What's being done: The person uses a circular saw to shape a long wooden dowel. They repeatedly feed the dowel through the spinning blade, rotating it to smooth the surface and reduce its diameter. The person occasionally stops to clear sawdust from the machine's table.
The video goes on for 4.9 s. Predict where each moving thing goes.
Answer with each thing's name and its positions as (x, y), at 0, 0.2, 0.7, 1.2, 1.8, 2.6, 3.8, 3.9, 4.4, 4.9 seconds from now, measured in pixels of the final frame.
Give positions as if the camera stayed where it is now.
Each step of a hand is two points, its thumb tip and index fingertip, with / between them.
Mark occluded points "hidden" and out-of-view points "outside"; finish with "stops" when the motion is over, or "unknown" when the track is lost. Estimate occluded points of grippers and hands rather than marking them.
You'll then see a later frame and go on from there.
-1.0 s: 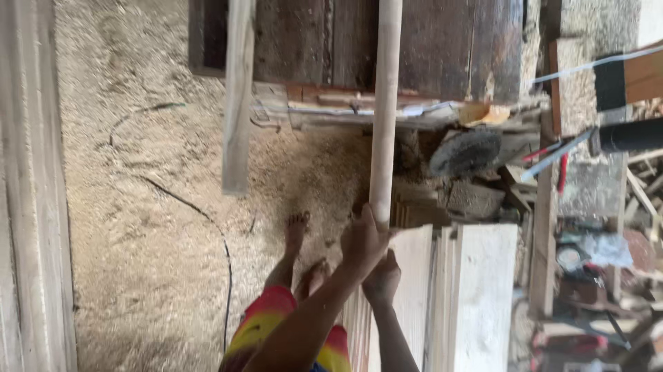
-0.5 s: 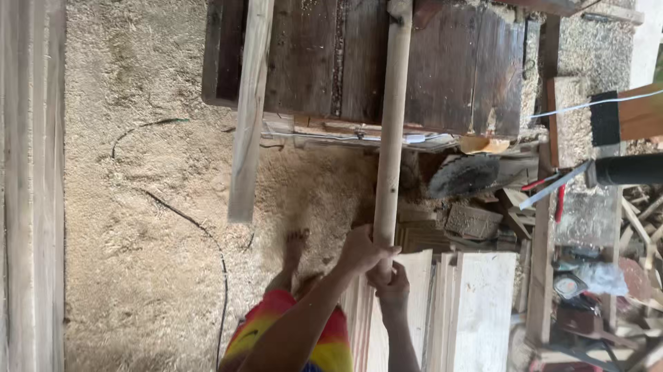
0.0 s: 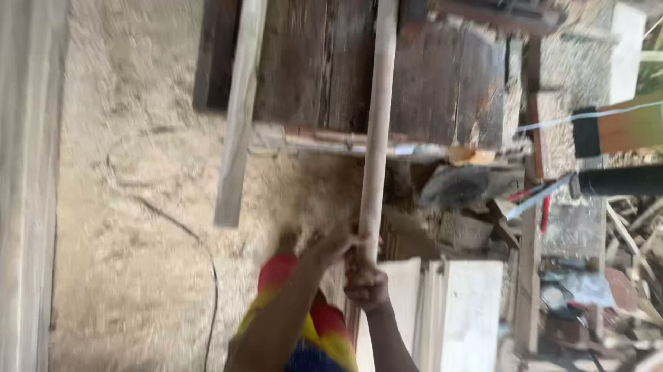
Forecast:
long wooden dowel with a dark mark: (379, 119) (382, 109) (378, 107) (381, 92) (383, 82) (384, 69) (380, 53) (382, 43) (386, 34) (383, 22)
left hand: (374, 233)/(379, 222) (387, 233)/(364, 225) (378, 220)/(377, 214) (372, 223)/(381, 214) (374, 209)/(379, 202) (375, 198)/(385, 194) (380, 172)/(377, 179) (385, 177)/(378, 172) (383, 168)/(372, 159) (387, 170)/(372, 166)
right hand: (367, 268)/(353, 259) (359, 267)/(362, 258) (363, 264)/(357, 258) (368, 264)/(357, 254) (365, 248)/(359, 230) (356, 229)/(360, 215) (378, 201)/(365, 201) (372, 196)/(360, 198) (386, 187)/(360, 191) (387, 185)/(365, 184)

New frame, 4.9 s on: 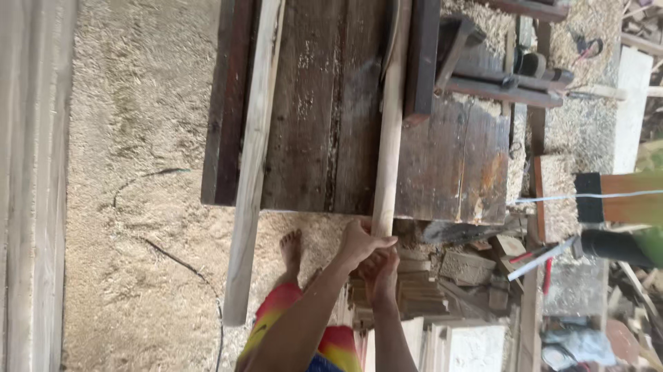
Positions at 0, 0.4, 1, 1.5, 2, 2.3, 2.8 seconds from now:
long wooden dowel with a dark mark: (393, 93) (417, 81) (302, 82) (311, 73) (357, 119) stops
hammer with wooden handle: (454, 54) (454, 54) (454, 54) (454, 54) (454, 54) (407, 112) (541, 103)
left hand: (394, 240)/(379, 227) (404, 212)/(407, 209) (279, 251)/(262, 223) (270, 262)/(246, 248) (450, 126)/(443, 107) (415, 118)/(398, 112) (541, 104)/(540, 103)
right hand: (393, 244)/(372, 240) (417, 240)/(388, 236) (364, 339)/(372, 332) (425, 201)/(426, 200) (463, 190)/(477, 193) (453, 196)/(463, 197) (429, 190)/(437, 191)

